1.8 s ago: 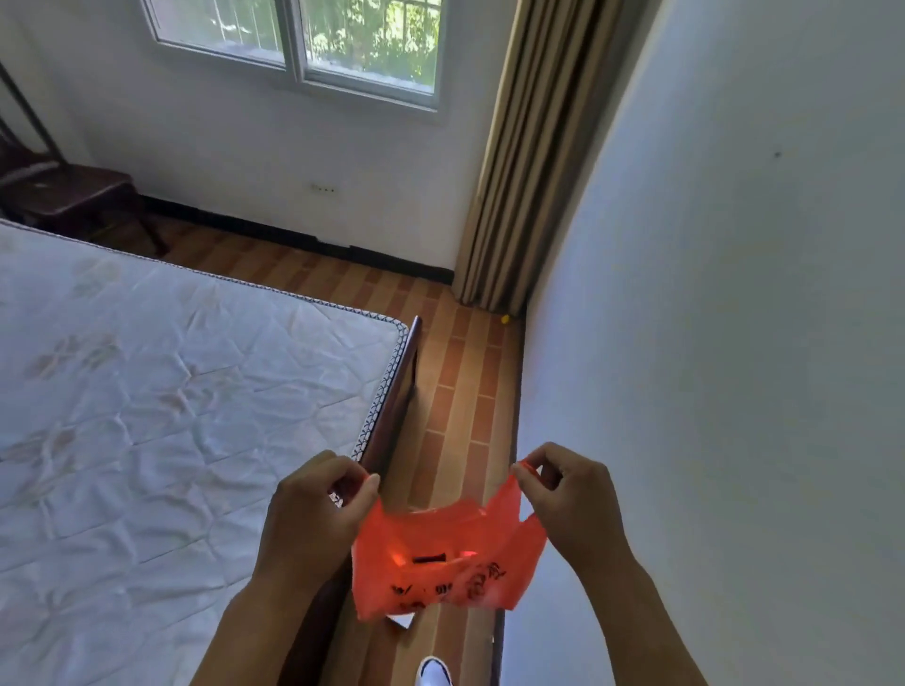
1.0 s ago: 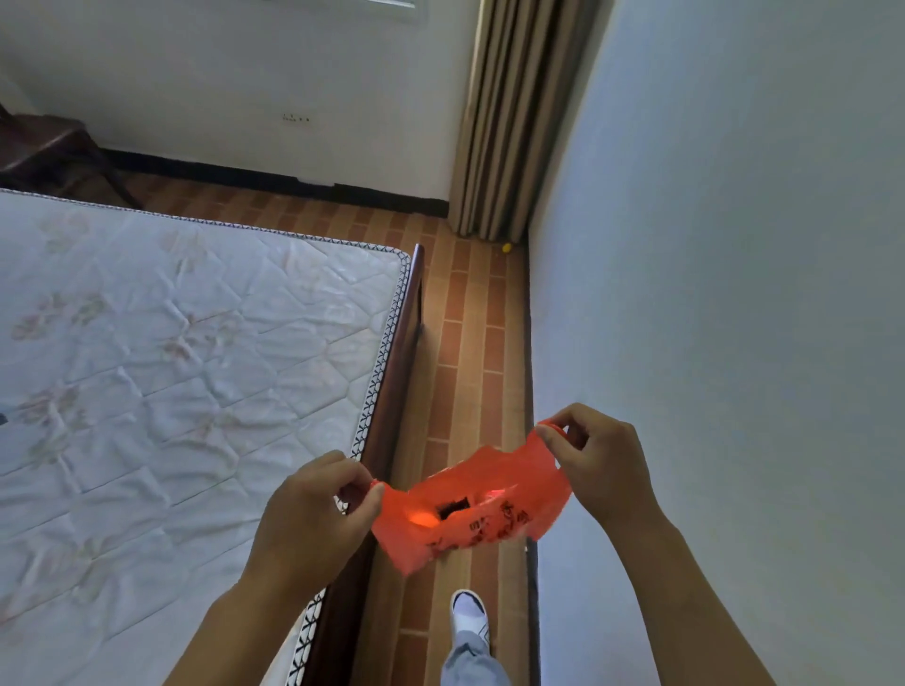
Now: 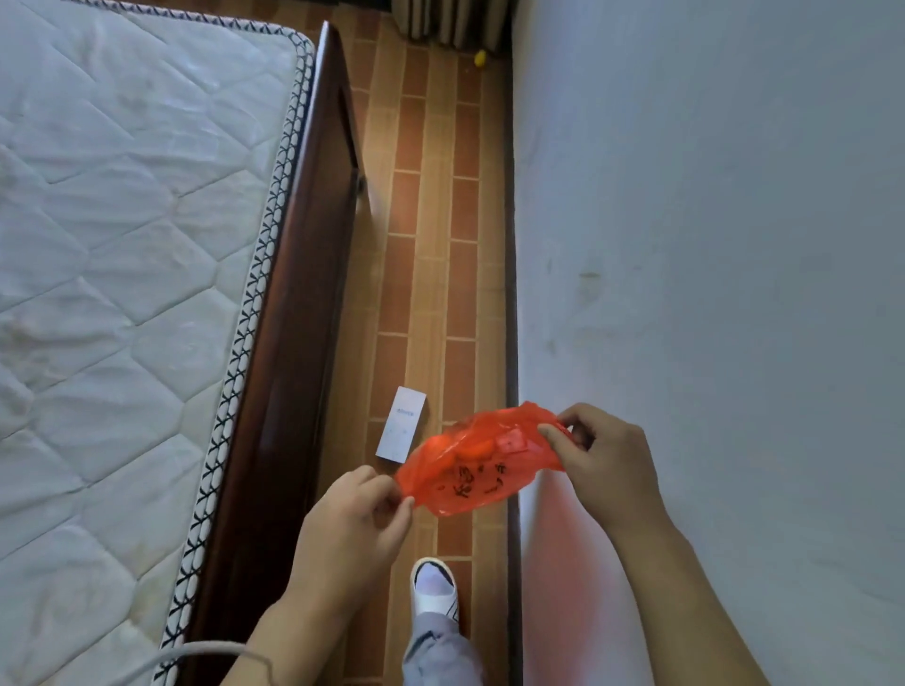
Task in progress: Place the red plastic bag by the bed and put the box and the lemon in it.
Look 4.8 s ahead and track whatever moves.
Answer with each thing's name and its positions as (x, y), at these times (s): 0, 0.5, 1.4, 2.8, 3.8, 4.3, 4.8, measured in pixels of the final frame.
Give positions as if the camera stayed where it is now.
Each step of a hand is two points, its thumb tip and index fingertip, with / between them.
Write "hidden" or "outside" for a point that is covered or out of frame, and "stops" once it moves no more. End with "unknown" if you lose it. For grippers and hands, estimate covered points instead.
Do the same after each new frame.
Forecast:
red plastic bag: (474, 461) (453, 473) (428, 499) (440, 479) (436, 487) (426, 487) (423, 484)
left hand: (409, 506)/(398, 517) (421, 476)/(411, 483) (402, 480)/(410, 476) (413, 487)/(424, 471) (409, 493)/(403, 481) (394, 487)/(396, 471) (391, 486)/(395, 475)
right hand: (543, 430)/(556, 443) (495, 441)/(501, 448) (445, 472)/(456, 451) (440, 493)/(439, 464) (469, 490)/(475, 473) (435, 442)/(424, 423) (414, 417)/(385, 399)

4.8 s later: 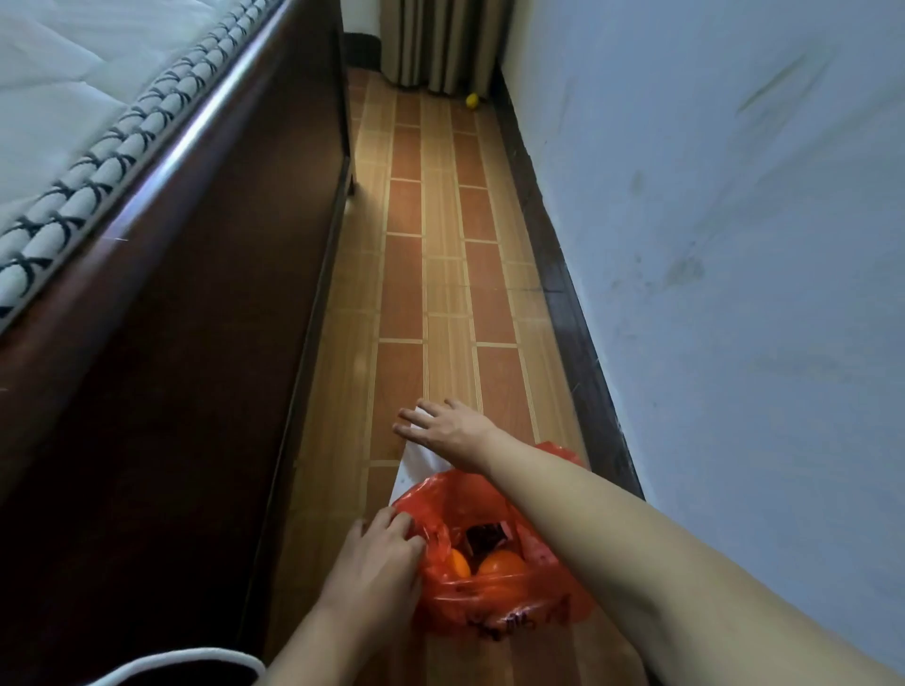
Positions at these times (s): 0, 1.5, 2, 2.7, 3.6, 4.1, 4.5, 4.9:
red plastic bag: (488, 552) (511, 575) (512, 593) (517, 590) (574, 496) (563, 505) (546, 526) (543, 515)
white Anker box: (416, 464) (542, 546) (517, 547) (531, 551) (594, 487) (575, 499) (559, 517) (547, 502)
left hand: (425, 561)/(429, 541) (458, 511)/(443, 523) (479, 508)/(459, 522) (485, 522)/(467, 539) (535, 381)/(522, 412) (507, 413)/(483, 453) (514, 410)/(493, 444) (499, 409)/(480, 425)
right hand: (446, 446)/(398, 418) (591, 551)/(574, 513) (539, 585)/(542, 510) (592, 532)/(589, 539) (667, 429)/(674, 449) (659, 430)/(656, 452) (650, 432)/(647, 451) (631, 417)/(636, 435)

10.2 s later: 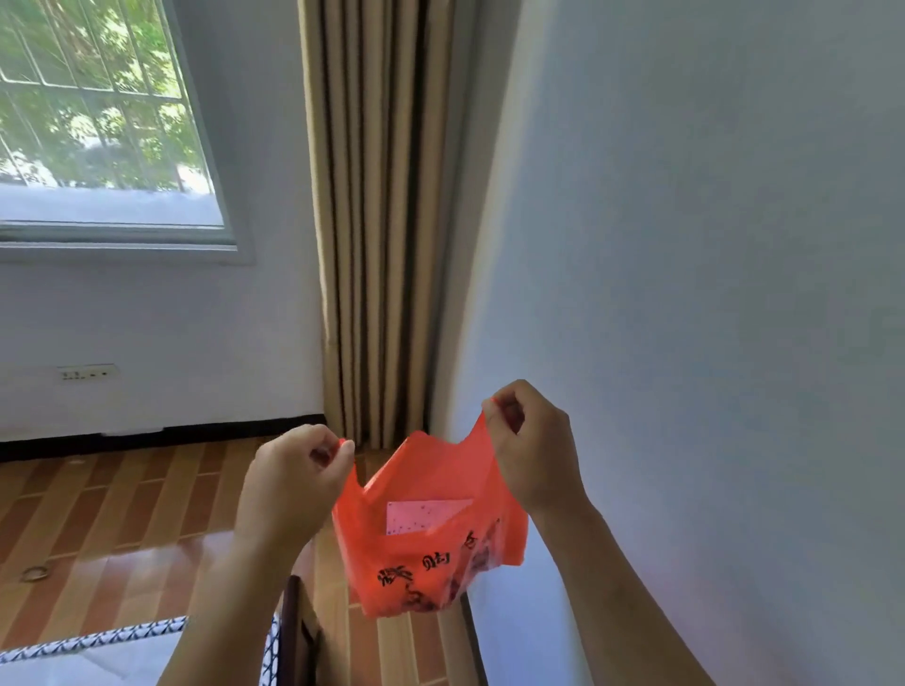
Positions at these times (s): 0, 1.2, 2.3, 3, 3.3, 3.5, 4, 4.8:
red plastic bag: (428, 526) (360, 367) (363, 361) (372, 428) (370, 444) (368, 451) (365, 468) (363, 483)
white Anker box: (426, 516) (343, 319) (351, 329) (365, 406) (365, 424) (363, 432) (366, 450) (365, 452)
left hand: (348, 444)/(344, 459) (304, 346)/(299, 354) (333, 361)/(324, 363) (352, 424)/(348, 429) (352, 439)/(348, 444) (352, 444)/(347, 449) (356, 447)/(349, 453) (372, 490)/(367, 477)
right hand: (491, 401)/(494, 415) (399, 308)/(402, 312) (396, 348)/(396, 350) (398, 416)/(399, 420) (394, 432)/(395, 435) (387, 436)/(390, 440) (383, 449)/(386, 452) (377, 490)/(368, 472)

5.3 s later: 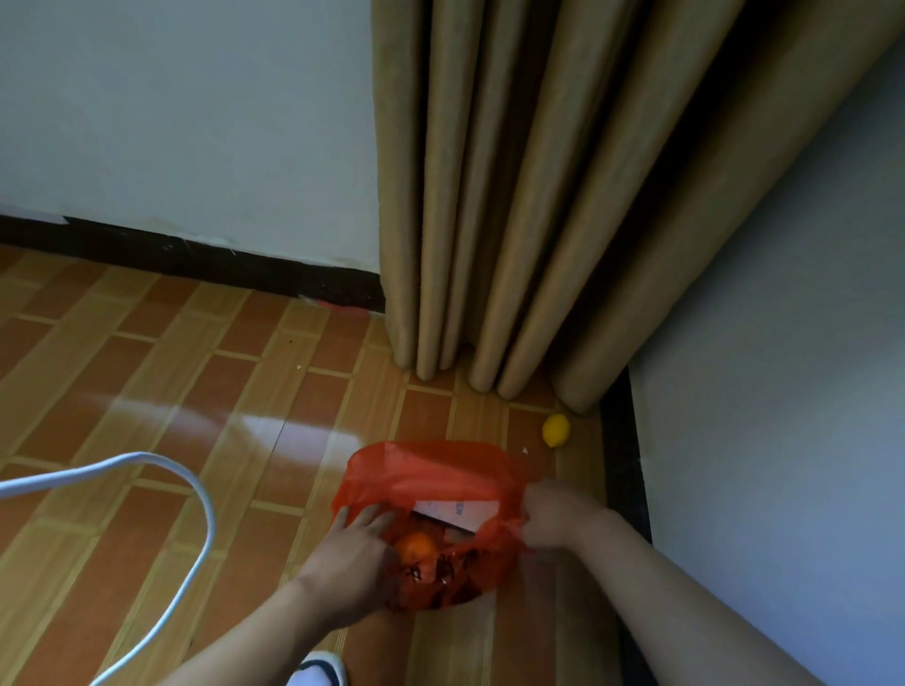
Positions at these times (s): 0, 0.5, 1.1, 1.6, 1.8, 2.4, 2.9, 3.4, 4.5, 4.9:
red plastic bag: (431, 523) (447, 530) (448, 535) (443, 529) (443, 539) (466, 529) (456, 530) (462, 533) (438, 537) (451, 522)
white Anker box: (457, 513) (457, 513) (457, 513) (457, 513) (457, 513) (457, 513) (457, 513) (457, 513) (457, 513) (435, 525)
yellow lemon: (556, 430) (556, 430) (556, 430) (556, 430) (556, 430) (550, 432) (547, 454) (521, 445) (461, 565) (459, 558)
left hand: (403, 578)/(396, 568) (423, 546)/(429, 513) (403, 586)/(417, 493) (398, 554)/(419, 464) (396, 570)/(408, 472) (439, 520)/(442, 460) (417, 550)/(419, 488) (425, 551)/(430, 490) (373, 554)/(384, 511) (403, 491)/(399, 499)
right hand: (510, 533)/(526, 532) (452, 515)/(449, 496) (504, 559)/(495, 489) (502, 564)/(500, 460) (513, 577)/(506, 475) (537, 459)/(543, 419) (533, 460)/(536, 439) (528, 466)/(505, 430) (515, 573)/(505, 517) (568, 479)/(567, 495)

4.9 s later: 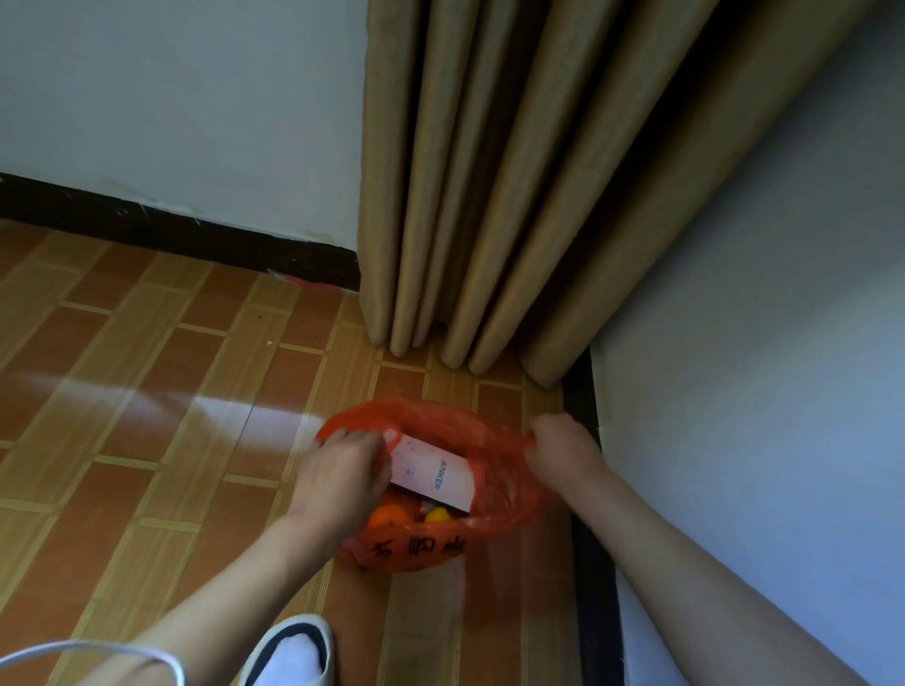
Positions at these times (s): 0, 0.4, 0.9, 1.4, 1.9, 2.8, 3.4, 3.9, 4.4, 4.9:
red plastic bag: (431, 484) (468, 448) (468, 463) (466, 445) (459, 454) hidden hidden hidden hidden hidden
white Anker box: (431, 472) (454, 439) (460, 445) (461, 425) (461, 426) hidden hidden hidden hidden hidden
left hand: (387, 456)/(383, 464) (419, 361)/(414, 363) (421, 408)/(412, 403) (410, 369)/(399, 383) (409, 370)/(394, 383) unknown
right hand: (537, 443)/(537, 457) (574, 346)/(576, 366) (545, 415)/(570, 382) (567, 354)/(561, 346) (571, 380)/(565, 374) unknown

